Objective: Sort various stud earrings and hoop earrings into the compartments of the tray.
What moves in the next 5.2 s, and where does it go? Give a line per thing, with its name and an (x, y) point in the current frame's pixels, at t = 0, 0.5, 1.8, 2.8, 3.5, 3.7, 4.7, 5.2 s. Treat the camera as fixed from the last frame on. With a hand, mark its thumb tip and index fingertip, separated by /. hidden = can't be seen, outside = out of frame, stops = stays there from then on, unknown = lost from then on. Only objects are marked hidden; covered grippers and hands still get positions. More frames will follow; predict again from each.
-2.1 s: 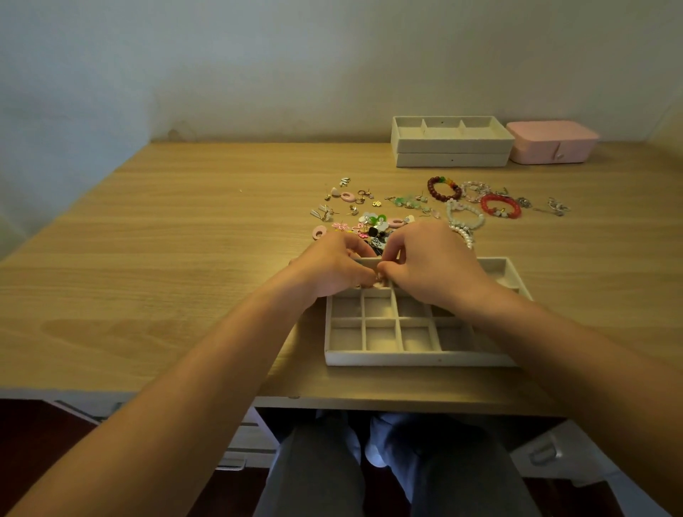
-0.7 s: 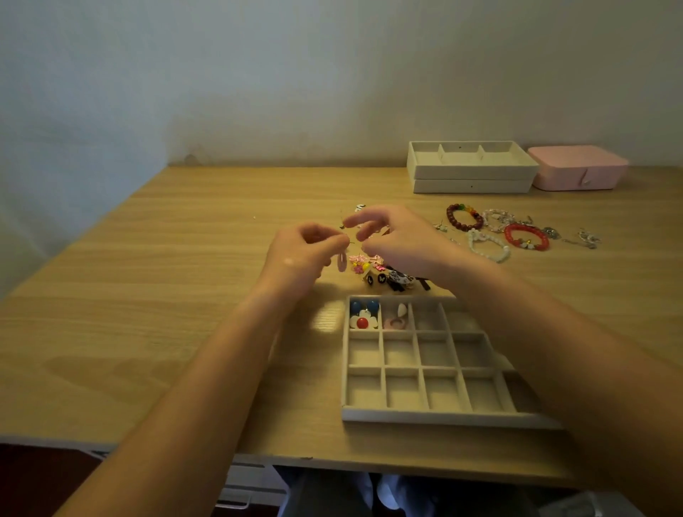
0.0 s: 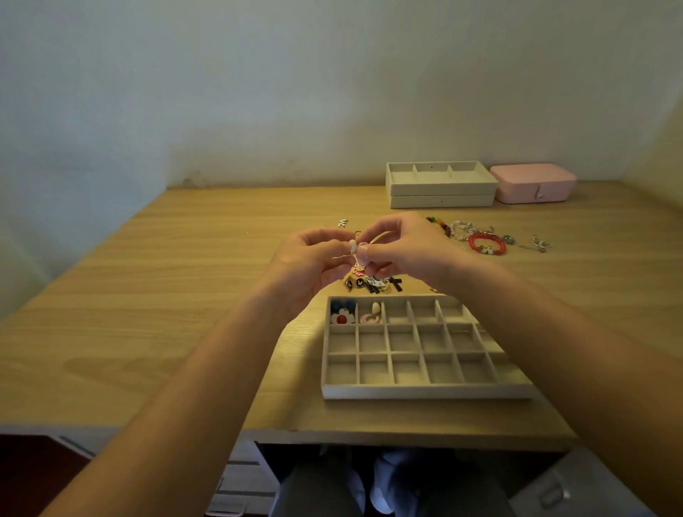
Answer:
pink hoop earring with white heart stud: (359, 253) (371, 271) (374, 311) (374, 312) (372, 319) stops
left hand: (352, 250)/(355, 241) (368, 268)/(363, 262) (368, 293)/(374, 289) (375, 298)/(368, 296) (346, 295)/(355, 297) (353, 279)/(355, 282) (386, 223)/(392, 228) (384, 232)/(386, 231)
right hand: (357, 255)/(357, 249) (374, 272)/(374, 269) (375, 295)/(371, 302) (383, 292)/(368, 300) (399, 291)/(388, 297) (409, 271)/(394, 277) (383, 267)/(387, 263) (383, 261)/(386, 258)

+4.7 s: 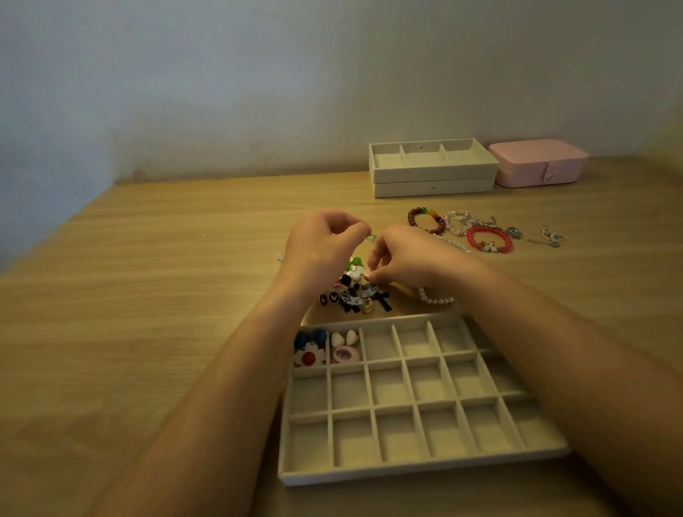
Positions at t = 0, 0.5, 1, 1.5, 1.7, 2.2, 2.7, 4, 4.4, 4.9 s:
pink hoop earring with white heart stud: (372, 267) (372, 263) (387, 222) (390, 220) (385, 231) (375, 247) (378, 327) (385, 345) stops
left hand: (365, 222)/(373, 228) (362, 233)/(366, 231) (373, 241)/(378, 241) (386, 240)/(377, 236) (371, 229)/(368, 227) (368, 237)/(365, 225) (378, 325)/(370, 317) (369, 333)/(378, 330) (377, 334)/(370, 333) (372, 334)/(376, 329)
right hand: (365, 274)/(369, 268) (364, 268)/(367, 264) (385, 223)/(389, 216) (389, 227)/(394, 210) (389, 226)/(381, 222) (382, 255)/(374, 244) (383, 333)/(383, 324) (399, 337)/(370, 344) (395, 336)/(374, 346) (399, 329)/(372, 333)

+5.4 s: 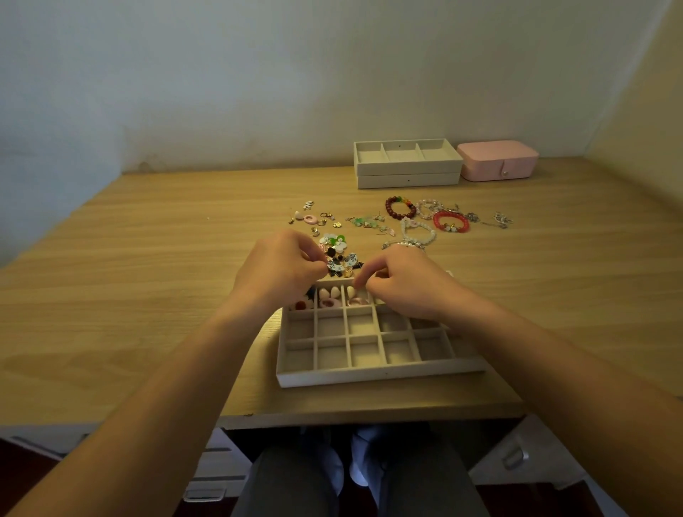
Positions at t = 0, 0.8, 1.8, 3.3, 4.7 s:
pink hoop earring with white heart stud: (311, 220) (311, 220) (300, 196) (354, 239) (362, 290)
left hand: (322, 263)/(327, 263) (281, 228)/(285, 220) (307, 202)/(301, 192) (354, 244)/(352, 215) (353, 281)/(359, 280)
right hand: (369, 277)/(348, 287) (338, 220)/(317, 213) (297, 188)/(299, 183) (349, 235)/(347, 233) (358, 285)/(356, 284)

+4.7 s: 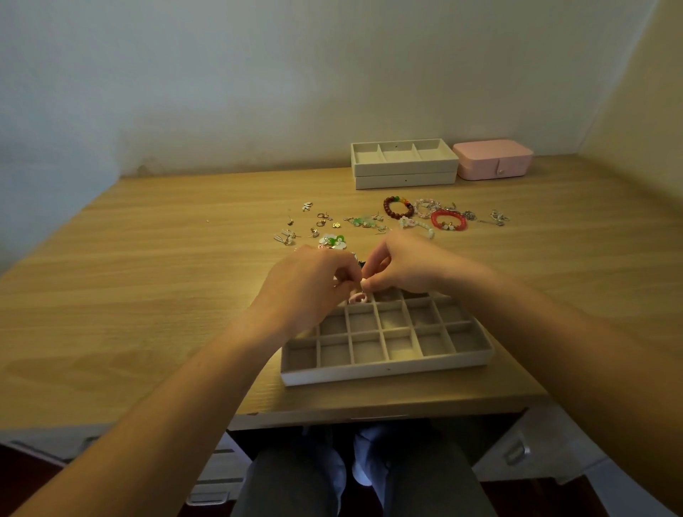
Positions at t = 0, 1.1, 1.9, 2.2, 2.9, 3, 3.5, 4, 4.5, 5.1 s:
pink hoop earring with white heart stud: (363, 289) (359, 291) (359, 294) (352, 297) stops
blue-white earring with black tassels: (355, 263) (355, 263) (355, 263) (355, 263) (355, 263) (355, 263) (355, 263) (355, 263) (351, 240) (355, 213)
left hand: (353, 280)/(360, 279) (354, 281)/(353, 279) (353, 278)/(353, 279) (356, 274)/(352, 275) (330, 279)/(336, 279) (323, 280)/(330, 281) (334, 219)/(336, 222) (319, 189)/(324, 190) (334, 241)/(356, 221) (336, 213)/(336, 203)
right hand: (359, 284)/(357, 283) (355, 281)/(355, 284) (355, 274)/(367, 275) (357, 264)/(363, 272) (382, 268)/(371, 277) (378, 266)/(367, 277) (349, 261)/(348, 247) (361, 264)/(350, 253) (354, 239)/(352, 217) (365, 215)/(362, 203)

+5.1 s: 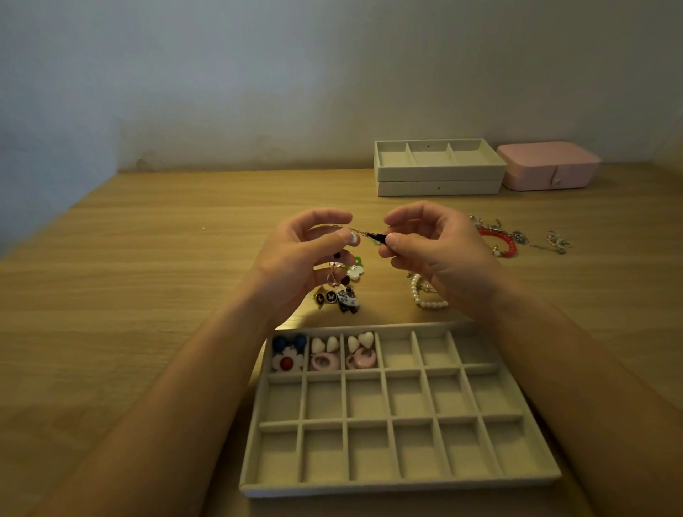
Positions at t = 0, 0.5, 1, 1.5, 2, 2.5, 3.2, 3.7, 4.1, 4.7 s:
blue-white earring with black tassels: (377, 238) (378, 253) (376, 254) (377, 249) (396, 233) (392, 241) (405, 258) (406, 263) (402, 252) (406, 263)
left hand: (352, 237)/(353, 222) (357, 273)/(381, 233) (375, 258)/(375, 230) (340, 224)/(353, 223) (374, 268)/(378, 241) (364, 255)/(358, 240) (363, 252)/(369, 244) (371, 261)/(373, 251) (356, 255)/(354, 246) (380, 256)/(374, 250)
right hand: (390, 239)/(386, 223) (368, 245)/(364, 228) (371, 254)/(371, 238) (381, 236)/(379, 235) (395, 221)/(388, 222) (385, 229)/(386, 226) (386, 246)/(388, 232) (381, 243)/(390, 230) (380, 269)/(388, 249) (374, 266)/(385, 247)

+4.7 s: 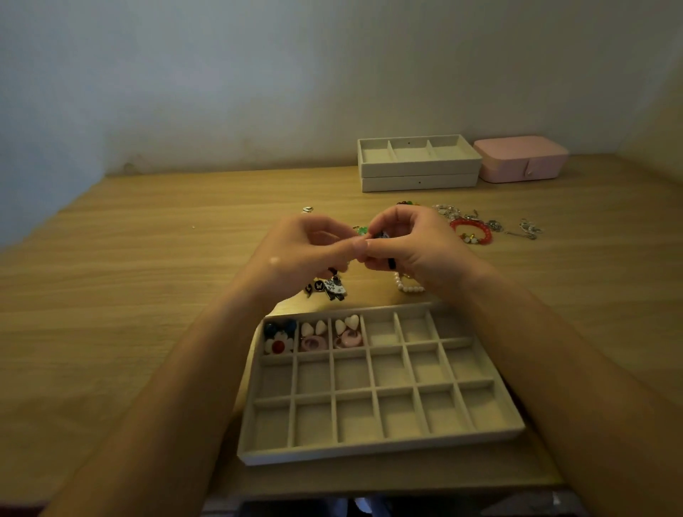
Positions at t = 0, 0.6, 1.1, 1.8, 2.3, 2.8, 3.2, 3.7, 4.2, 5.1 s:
blue-white earring with black tassels: (385, 247) (367, 234) (392, 256) (405, 248) (396, 271) (394, 306) (391, 315) (385, 321) (383, 327) (385, 329)
left hand: (362, 243)/(357, 238) (337, 202)/(330, 179) (375, 202)/(364, 170) (404, 251)/(416, 260) (372, 295)/(380, 292) (378, 324)/(390, 321) (366, 341)/(380, 328) (377, 313)/(372, 290) (378, 310)/(386, 300) (365, 317)/(382, 325)
right hand: (357, 253)/(367, 236) (382, 245)/(369, 219) (366, 219)/(362, 217) (397, 196)/(388, 204) (401, 246)/(399, 244) (388, 284)/(391, 278) (382, 290)/(388, 284) (378, 296)/(380, 292) (388, 298)/(388, 298) (379, 303)/(374, 305)

